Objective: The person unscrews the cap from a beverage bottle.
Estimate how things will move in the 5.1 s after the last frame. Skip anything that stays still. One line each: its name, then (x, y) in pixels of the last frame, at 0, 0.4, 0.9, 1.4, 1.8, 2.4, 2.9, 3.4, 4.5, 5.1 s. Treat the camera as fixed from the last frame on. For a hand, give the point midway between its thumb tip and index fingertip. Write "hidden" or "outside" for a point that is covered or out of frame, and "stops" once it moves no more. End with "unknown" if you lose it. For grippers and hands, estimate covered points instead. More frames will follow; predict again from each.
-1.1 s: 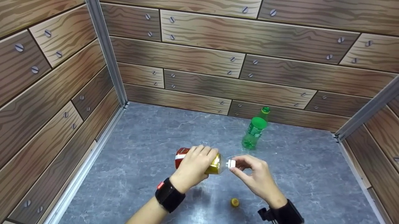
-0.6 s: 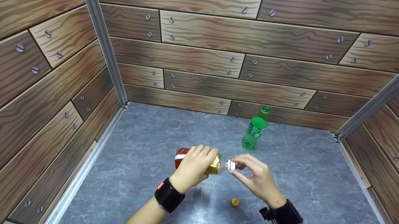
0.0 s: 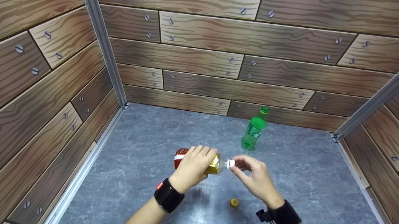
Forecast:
clear bottle with red and gold label: (201, 162) (201, 162) (202, 162) (201, 162) (201, 162) (201, 163) (200, 162) (200, 163) (198, 162) (209, 151)
white bottle cap: (232, 164) (231, 165) (232, 164) (231, 164) (232, 164) (232, 164) (230, 165) (231, 166) (247, 199) (248, 199)
left hand: (218, 164) (217, 164) (217, 164) (217, 164) (217, 164) (217, 164) (215, 164) (216, 164) (213, 163) (222, 150)
right hand: (236, 165) (235, 168) (237, 161) (234, 167) (234, 167) (234, 167) (233, 167) (233, 167) (247, 199) (246, 201)

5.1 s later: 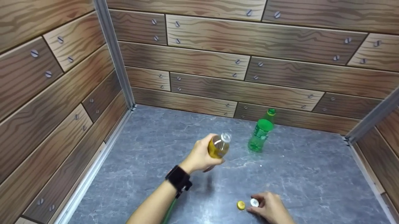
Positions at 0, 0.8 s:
clear bottle with red and gold label: (215, 152) (214, 138)
left hand: (228, 151) (225, 135)

